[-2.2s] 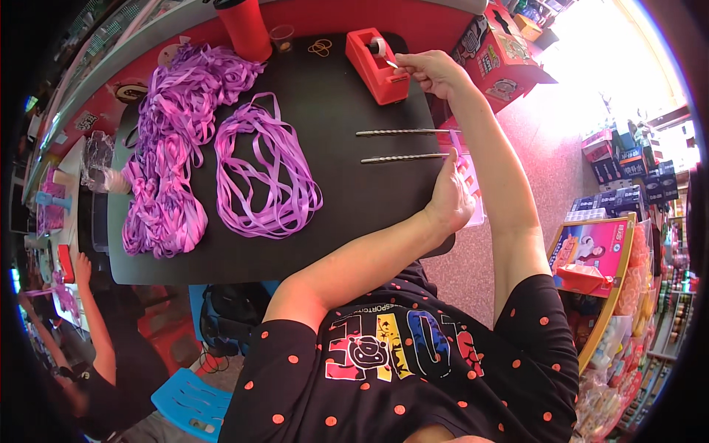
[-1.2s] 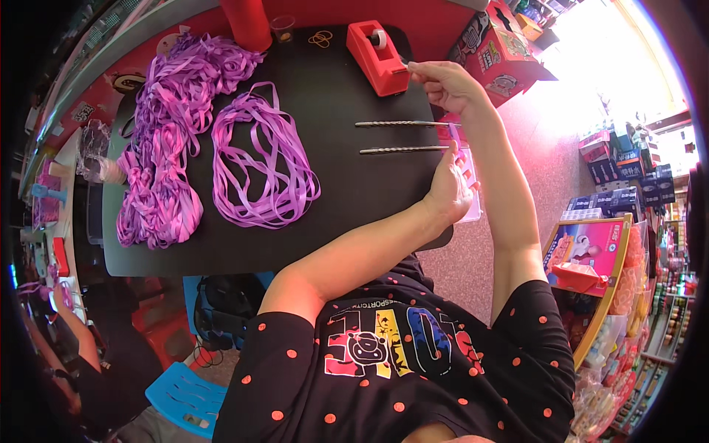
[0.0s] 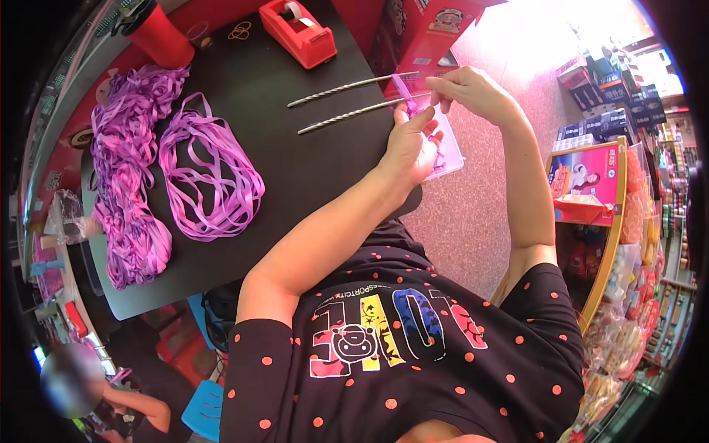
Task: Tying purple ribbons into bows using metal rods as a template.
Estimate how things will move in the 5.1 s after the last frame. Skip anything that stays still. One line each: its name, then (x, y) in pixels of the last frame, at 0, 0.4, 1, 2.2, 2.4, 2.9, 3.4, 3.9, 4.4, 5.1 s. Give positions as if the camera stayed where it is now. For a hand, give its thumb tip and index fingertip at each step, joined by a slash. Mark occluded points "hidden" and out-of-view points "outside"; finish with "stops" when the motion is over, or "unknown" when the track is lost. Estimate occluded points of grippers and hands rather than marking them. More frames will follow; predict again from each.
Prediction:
left hand: (431, 107)/(412, 95) (437, 112)/(409, 98) (433, 114)/(408, 97) (436, 117)/(411, 100) (437, 116)/(408, 100) (435, 124)/(412, 104) (434, 127)/(411, 106) (435, 129)/(413, 107) (434, 127)/(415, 103) (427, 121)/(415, 94)
right hand: (427, 78)/(437, 101) (425, 99)/(436, 111) (444, 110)/(440, 113) (403, 87)/(409, 87) (402, 91)/(409, 87) (403, 91)/(390, 92) (400, 95)/(381, 95) (400, 96)/(390, 99) (407, 88)/(399, 93) (417, 83)/(407, 90)

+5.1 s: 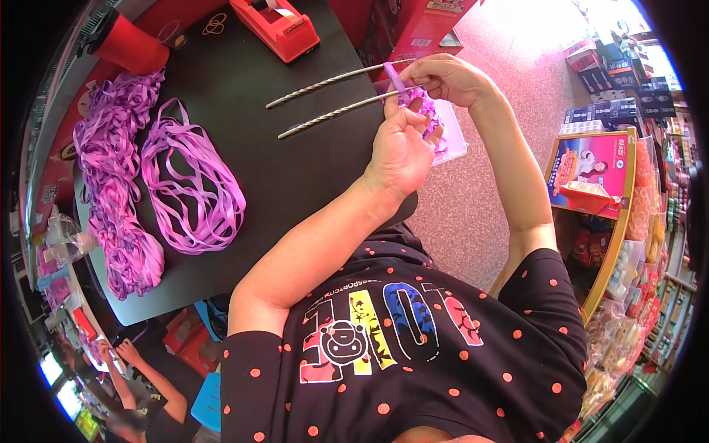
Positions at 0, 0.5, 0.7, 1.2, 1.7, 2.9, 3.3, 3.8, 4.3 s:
left hand: (423, 116)/(411, 82) (417, 113)/(416, 86) (413, 110)/(415, 85) (410, 110)/(411, 84) (410, 110)/(411, 83) (418, 111)/(410, 85) stops
right hand: (413, 69)/(402, 76) (420, 62)/(409, 70) (412, 67)/(405, 73) (389, 84)/(379, 86) (386, 85)/(378, 94) (396, 82)/(393, 80) (394, 77)/(394, 76) (415, 69)/(411, 66) (404, 82)/(404, 73)

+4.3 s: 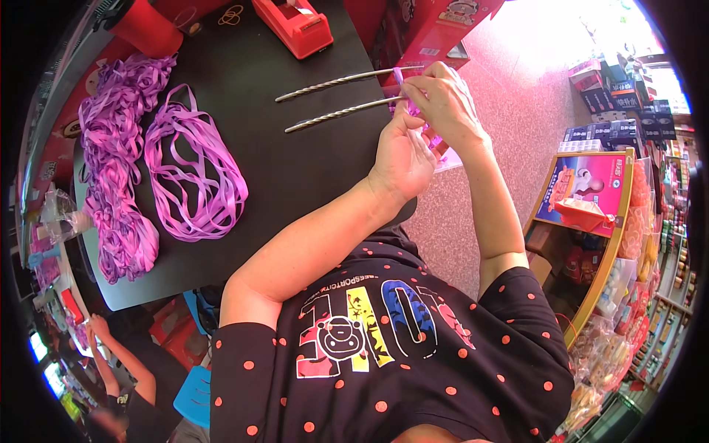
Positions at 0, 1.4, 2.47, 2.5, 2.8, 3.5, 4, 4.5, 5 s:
purple ribbon: hidden hidden hidden hidden (193, 243) (170, 206) (248, 311) (261, 305) (296, 245)
loose bundle of purple ribbon loops: (194, 168) (194, 168) (194, 168) (194, 168) (194, 168) (194, 168) (207, 177) (202, 141) (182, 139)
left hand: (422, 116)/(422, 87) (152, 125)/(149, 115) (203, 243)/(199, 237) (202, 243)/(198, 238) (190, 244)/(185, 243) (174, 232)/(161, 222) (241, 310)/(237, 301) (267, 341)/(269, 335) (281, 244)/(283, 244)
right hand: (409, 89)/(410, 81) (449, 139)/(443, 137) (417, 127)/(408, 118) (396, 133)/(385, 125) (205, 196)/(181, 195) (177, 198)/(185, 195) (163, 158)/(144, 132) (174, 139)/(156, 123) (281, 221)/(272, 223)

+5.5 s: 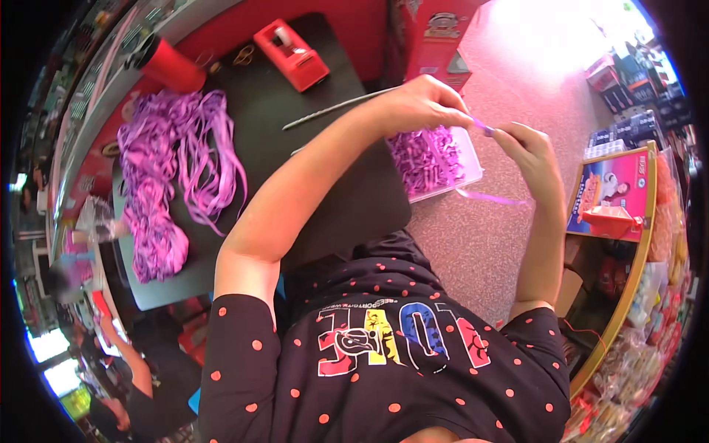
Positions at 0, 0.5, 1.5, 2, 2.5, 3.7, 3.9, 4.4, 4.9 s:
purple ribbon: (481, 127) (405, 88) (392, 105) (395, 114) (398, 138) (414, 171) (419, 171) (446, 136) (456, 111)
left hand: (468, 125)/(467, 127) (397, 71)/(395, 70) (390, 94)/(388, 90) (389, 95)/(387, 91) (386, 92)/(383, 87) (386, 87)/(382, 83) (386, 86)/(383, 85) stops
right hand: (495, 135)/(493, 136) (414, 96)/(404, 101) (397, 95)/(390, 89) (400, 134)/(401, 130) (411, 186)/(411, 182) (435, 263)/(437, 255) (446, 262)/(450, 252) (537, 178)/(529, 154) (584, 135)/(575, 97)

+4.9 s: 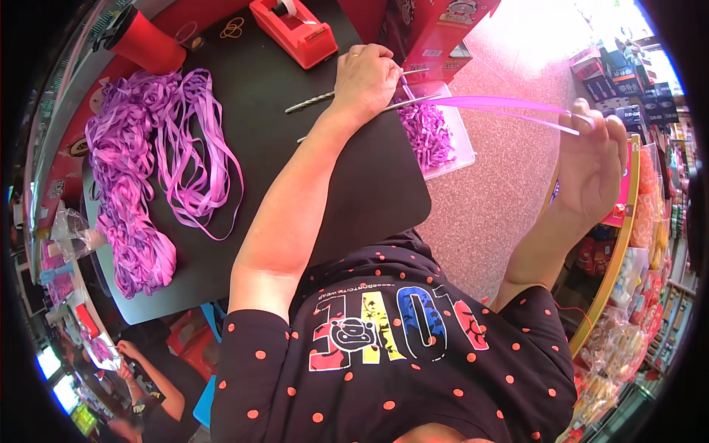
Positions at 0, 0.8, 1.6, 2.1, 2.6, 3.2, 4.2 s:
purple ribbon: (482, 104) (395, 44) (405, 97) (412, 117) (424, 126) (418, 95) (405, 92)
left hand: (398, 71)/(393, 71) (398, 76)/(393, 74) (387, 85)/(395, 75) stops
right hand: (610, 150)/(611, 118) outside (382, 54)/(370, 56) (452, 165)/(443, 152) (468, 185)/(461, 166) (526, 101)/(490, 69) (435, 99)/(420, 90)

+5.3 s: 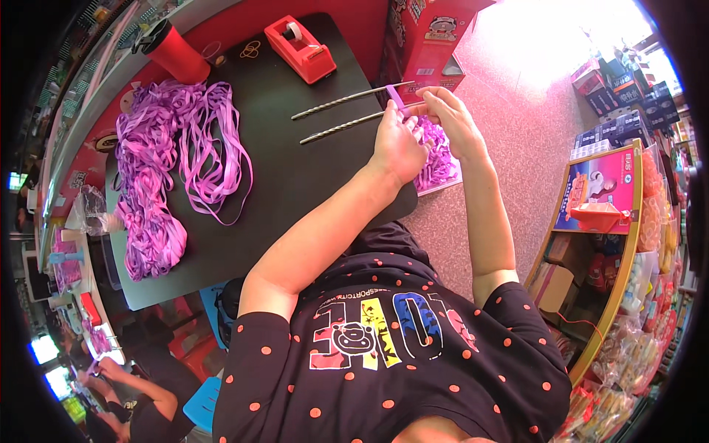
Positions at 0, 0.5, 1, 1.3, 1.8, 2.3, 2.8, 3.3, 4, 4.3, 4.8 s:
piece of clear tape: hidden hidden (320, 39) (305, 45) (323, 44) (330, 54) (350, 72) (426, 94) (433, 111) hidden hidden
left hand: (393, 100)/(412, 106) (386, 102)/(418, 100) (392, 103)/(423, 94) (388, 110)/(417, 102) (392, 104)/(418, 99) (392, 102)/(419, 92) (394, 102)/(421, 94) (427, 114)/(416, 104) stops
right hand: (426, 91)/(417, 93) (418, 73)/(416, 71) (315, 32)/(322, 41) (312, 43)/(318, 48) (325, 40)/(330, 46) (334, 54)/(339, 60) (353, 67)/(361, 71) (429, 83)/(432, 109) (440, 111)/(434, 128) (440, 128)/(437, 124) (415, 86)/(417, 88)

